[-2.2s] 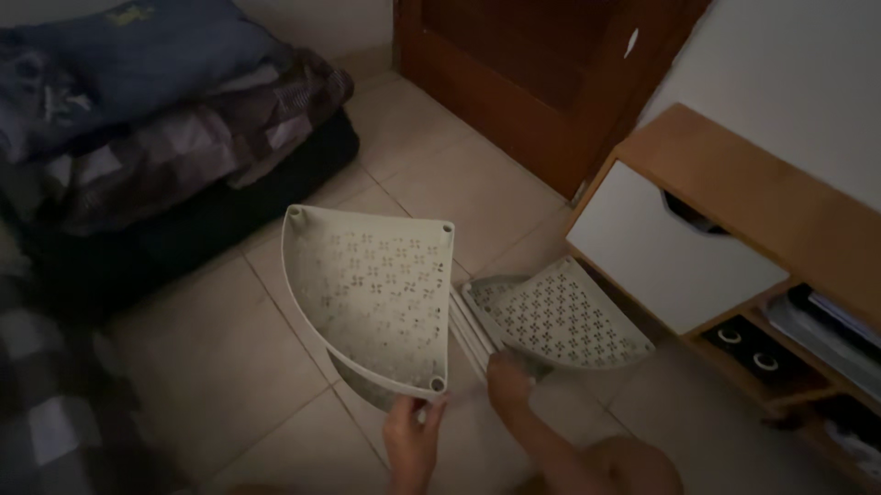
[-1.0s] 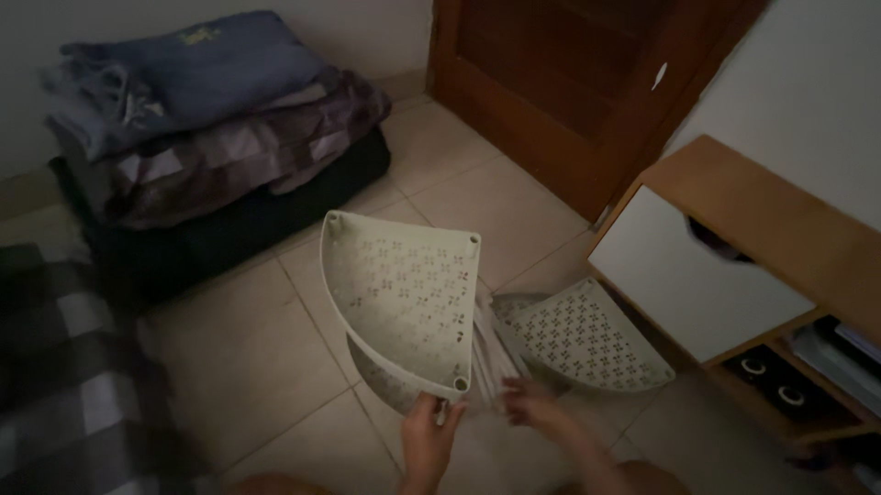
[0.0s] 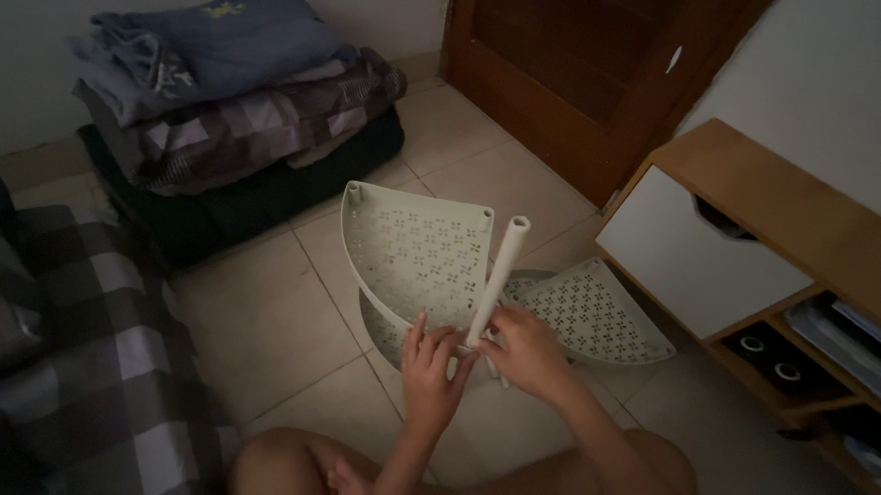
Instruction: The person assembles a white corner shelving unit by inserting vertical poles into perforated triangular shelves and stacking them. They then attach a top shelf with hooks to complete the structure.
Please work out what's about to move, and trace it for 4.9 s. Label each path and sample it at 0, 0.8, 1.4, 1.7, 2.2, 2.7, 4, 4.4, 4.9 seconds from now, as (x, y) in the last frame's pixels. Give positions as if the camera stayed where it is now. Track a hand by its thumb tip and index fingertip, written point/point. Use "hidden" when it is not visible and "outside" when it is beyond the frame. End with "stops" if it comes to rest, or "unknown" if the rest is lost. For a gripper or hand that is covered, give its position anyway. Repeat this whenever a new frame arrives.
white two-tier corner rack: (420, 264) (415, 267) (410, 274) (411, 282) (399, 281) (391, 277) (393, 277) (382, 281) (382, 275)
white plastic pole: (497, 282) (483, 299) (407, 322) (310, 302) (269, 284) (244, 261) (249, 243) (230, 205) (269, 134)
white plastic pole: hidden (510, 324) (498, 309) (549, 279) (518, 264) (562, 259) (497, 264) (447, 291) (309, 282)
left hand: (473, 355)/(460, 336) (470, 359)/(458, 340) (426, 369)/(408, 353) (396, 373)/(356, 358) (477, 320)/(478, 308) (456, 336)/(457, 324) (468, 339)/(454, 330) (428, 359)/(416, 340) (446, 367)/(425, 341)
right hand: (476, 343)/(481, 326) (500, 370)/(507, 357) (500, 366)/(501, 346) (513, 343)/(510, 330) (479, 334)/(491, 321) (515, 310)/(508, 310) (455, 327)/(472, 320) (501, 310)/(497, 309) (489, 357)/(491, 353)

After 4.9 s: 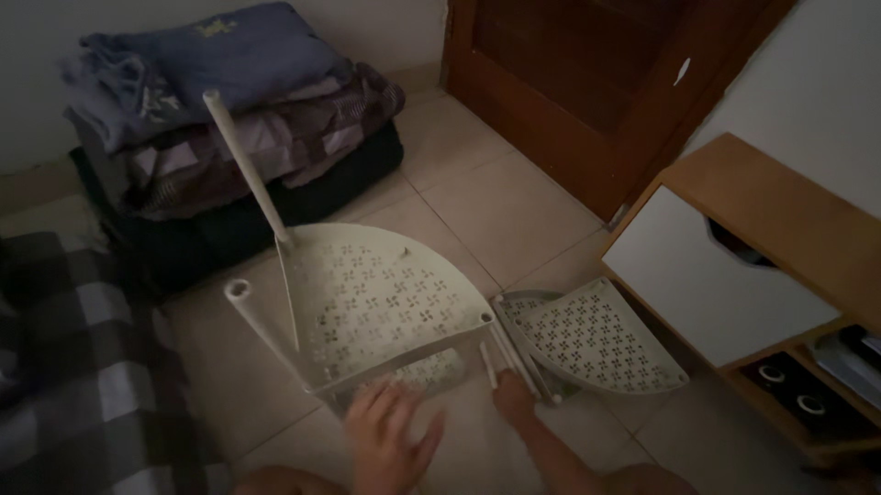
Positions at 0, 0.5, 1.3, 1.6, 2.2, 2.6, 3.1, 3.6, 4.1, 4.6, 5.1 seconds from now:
white perforated corner shelf: (599, 341) (599, 341) (599, 341) (599, 341) (599, 341) (599, 341) (605, 339) (611, 339) (654, 391) (790, 186) (442, 117)
white plastic pole: (246, 165) (283, 158) stops
white plastic pole: (273, 338) (238, 330) stops
white plastic pole: (490, 368) (541, 298) (512, 291) (506, 291) (500, 298) stops
left hand: (437, 413)/(413, 387) (448, 356)/(456, 344) (449, 363)/(456, 351) (450, 365)/(455, 353) (449, 368)/(453, 351) (559, 379)/(552, 346) (522, 339)/(495, 327) (544, 339)/(505, 341) (583, 430)/(562, 407) (741, 370)/(646, 297) (151, 127)/(183, 95)
right hand: (494, 383)/(497, 379) (522, 353)/(515, 348) (483, 344)/(492, 327) (477, 348)/(492, 332) (560, 310)/(575, 275) (687, 348)/(692, 343) (682, 375)/(668, 381) (675, 370)/(667, 377) (742, 382)/(724, 377) (824, 290)/(814, 246) (618, 90)/(575, 110)

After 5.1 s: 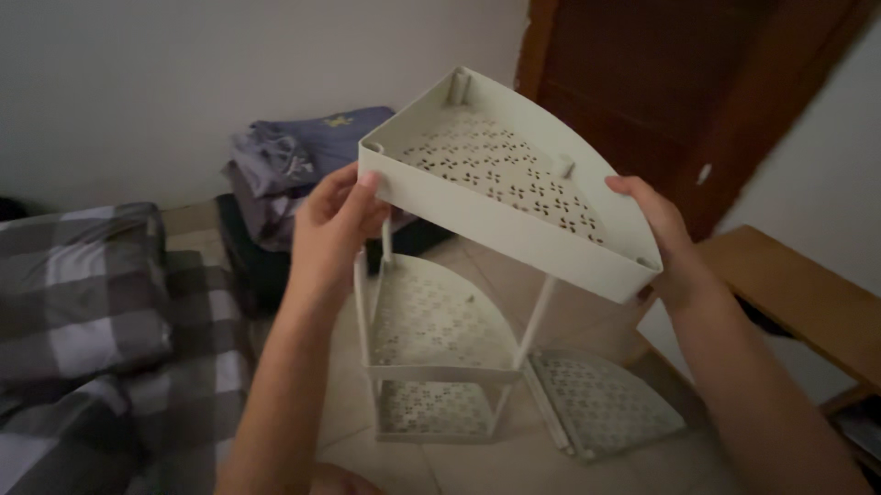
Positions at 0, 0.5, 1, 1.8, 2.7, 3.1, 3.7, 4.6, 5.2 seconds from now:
white two-tier corner rack: (434, 337) (434, 337) (434, 337) (434, 337) (434, 337) (416, 333) (469, 352) (402, 356) (426, 354)
white perforated corner shelf: (507, 186) (466, 210) (468, 223) (458, 212) (450, 214) (463, 218) (468, 223) (405, 233) (408, 230)
white plastic pole: (387, 237) (387, 237) (387, 237) hidden hidden hidden hidden hidden (522, 324)
white plastic pole: (363, 305) (363, 305) (363, 305) (363, 305) (363, 305) (366, 261) (386, 243) hidden hidden
white plastic pole: (537, 319) (537, 319) (537, 319) (540, 300) (541, 311) hidden hidden (312, 291) (329, 300)
left hand: (368, 178)/(370, 165) (342, 232)/(344, 225) (344, 255)/(349, 245) (563, 292)/(546, 266) (545, 322)/(506, 288) (526, 347)/(491, 320) (443, 330)/(448, 311) (541, 276)/(542, 255) (543, 256)/(546, 242)
right hand: (617, 179)/(594, 191) (552, 189)/(538, 190) (553, 200)/(538, 198) (540, 186)/(525, 186) (534, 202)/(521, 202) (552, 230)/(574, 230) (527, 207)/(534, 190) (543, 290)/(542, 271) (537, 294)/(532, 284)

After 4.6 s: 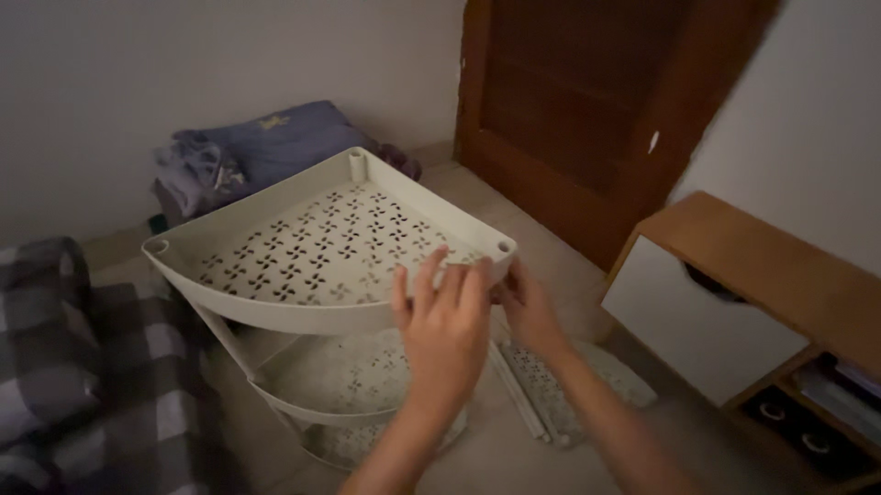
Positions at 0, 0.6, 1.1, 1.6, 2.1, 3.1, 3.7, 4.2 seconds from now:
white two-tier corner rack: (347, 382) (360, 387) (360, 387) (355, 397) (370, 357) (403, 358) (401, 355) (372, 335)
white perforated corner shelf: (330, 247) (328, 245) (327, 245) (351, 247) (375, 211) (357, 238) (367, 233) (369, 202)
white plastic pole: hidden (487, 321) (487, 319) (480, 329) (492, 291) (515, 292) (520, 295) hidden
white plastic pole: (220, 334) (235, 345) (235, 345) (220, 371) (256, 338) (269, 339) (266, 326) (266, 297)
white plastic pole: hidden hidden hidden hidden (507, 403) (518, 385) (525, 353) (656, 74)
left hand: (482, 278)/(478, 255) (479, 257)/(480, 241) (474, 270)/(477, 247) (187, 279)/(110, 246) (259, 240)/(231, 218) (447, 400)/(438, 381) (450, 399)/(443, 377) (495, 282)/(493, 254)
right hand: (495, 283)/(493, 262) (487, 290)/(482, 280) (494, 290)/(487, 281) (500, 285)/(528, 222) (518, 235)/(530, 188) (528, 419)/(529, 410) (526, 398)/(528, 387) (601, 119)/(611, 98)

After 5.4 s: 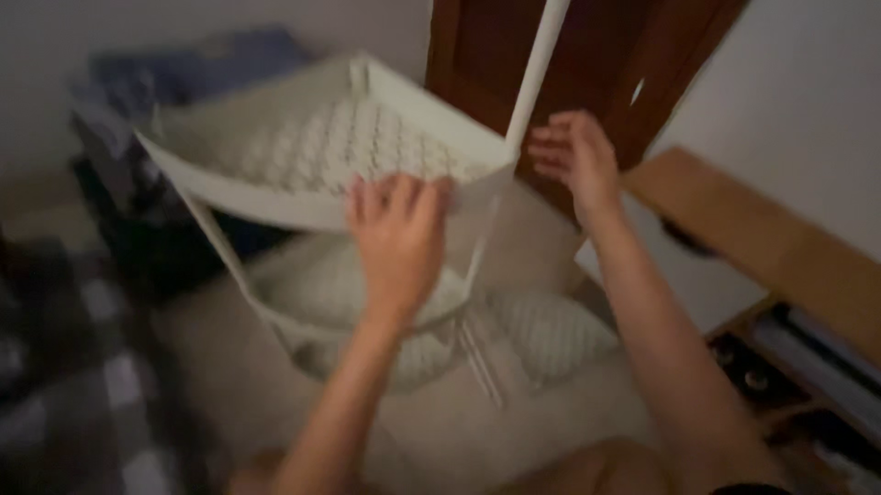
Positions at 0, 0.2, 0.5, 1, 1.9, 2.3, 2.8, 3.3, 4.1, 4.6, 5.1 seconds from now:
white two-tier corner rack: (351, 296) (377, 326) (344, 343) (352, 332) (352, 332) (352, 332) (328, 334) (351, 336) (378, 354) stops
white perforated corner shelf: (330, 148) (315, 169) (289, 212) (306, 194) (306, 194) (306, 194) (304, 188) (336, 190) (373, 209) stops
white plastic pole: (482, 247) (454, 292) hidden hidden (409, 317) (409, 317) (397, 338) (455, 309) (463, 284) stops
white plastic pole: (220, 247) (227, 255) hidden hidden hidden (241, 250) hidden hidden (262, 356) (262, 359) (264, 373)
white plastic pole: (537, 71) (487, 131) (374, 182) (309, 284) (309, 284) (309, 284) (432, 57) (541, 39) (556, 16) (555, 14) (555, 3)
white plastic pole: (475, 360) (475, 360) (475, 360) (461, 360) (483, 406) (517, 330) (133, 52) outside (22, 37) (64, 46) (40, 50)
white plastic pole: (486, 362) (486, 362) (486, 351) (485, 342) (492, 349) (519, 223) hidden hidden (475, 49) (470, 54) (468, 55)
left hand: (440, 203)/(441, 188) (375, 239)/(374, 228) (436, 361)/(430, 343) (469, 391)/(453, 389) (481, 422)/(476, 422) (466, 385)/(462, 361) (181, 194)/(199, 191) (167, 169)/(183, 170) (165, 195)/(177, 191) (173, 212)/(182, 199) (162, 221)/(178, 224)
right hand: (561, 142)/(551, 139) (497, 303)/(497, 302) (482, 400)/(482, 394) (494, 413)/(497, 415) (491, 416)/(494, 410) (498, 322)/(489, 322) (402, 241)/(385, 246) (462, 189)/(470, 186) (500, 152)/(511, 158) stops

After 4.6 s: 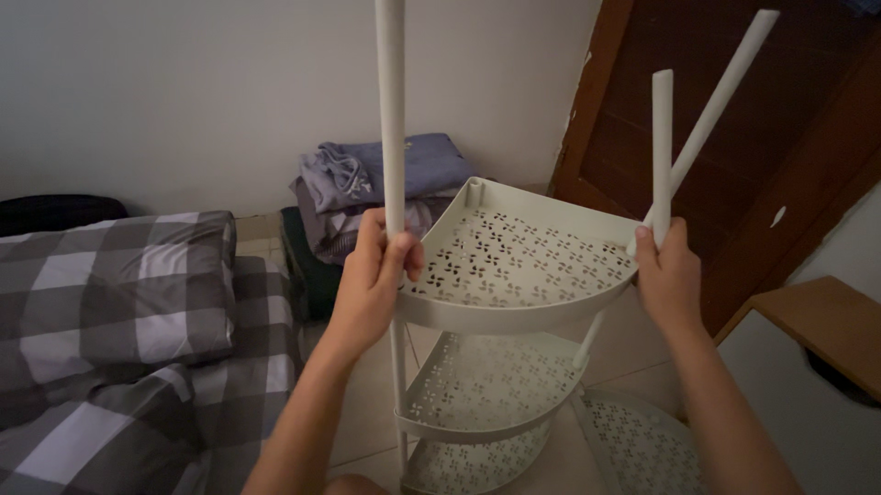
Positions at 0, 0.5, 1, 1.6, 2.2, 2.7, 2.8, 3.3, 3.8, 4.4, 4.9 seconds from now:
white two-tier corner rack: (489, 392) (490, 393) (492, 391) (507, 396) stops
white perforated corner shelf: (512, 261) (513, 261) (521, 262) (523, 268) (527, 274) (530, 276) (530, 274) (499, 275) stops
white perforated corner shelf: (637, 447) (637, 447) (637, 447) (637, 447) (637, 447) (637, 447) (637, 447) (637, 447) (637, 447) (654, 464) (693, 449)
white plastic pole: (592, 337) (590, 338) (574, 328) hidden hidden hidden hidden hidden hidden hidden hidden
white plastic pole: (713, 117) (715, 110) (727, 81) (696, 116) stops
white plastic pole: (392, 131) (379, 132) (408, 124) (416, 123) (418, 125) (416, 126) (416, 127) (392, 174) hidden hidden hidden
white plastic pole: (662, 159) (657, 157) (691, 68) (505, 82) (495, 85) (496, 81) (497, 82) (501, 140) hidden hidden hidden
left hand: (405, 233)/(408, 226) (396, 238)/(400, 242) (407, 239)/(417, 243) (413, 244)/(423, 247) (416, 247)/(424, 248) (415, 251)/(422, 246) (415, 250)/(422, 245) (490, 291)/(463, 268) (635, 431)/(624, 414) (615, 470)/(595, 451) (645, 433)/(615, 402)
right hand: (641, 227)/(649, 233) (641, 226)/(649, 233) (627, 173)/(617, 173) (492, 133)/(499, 142) (487, 142)/(495, 148) (485, 146)/(498, 147) (483, 147)/(497, 147) (580, 214)/(580, 196) (742, 467)/(736, 461) (720, 488)/(726, 493) outside

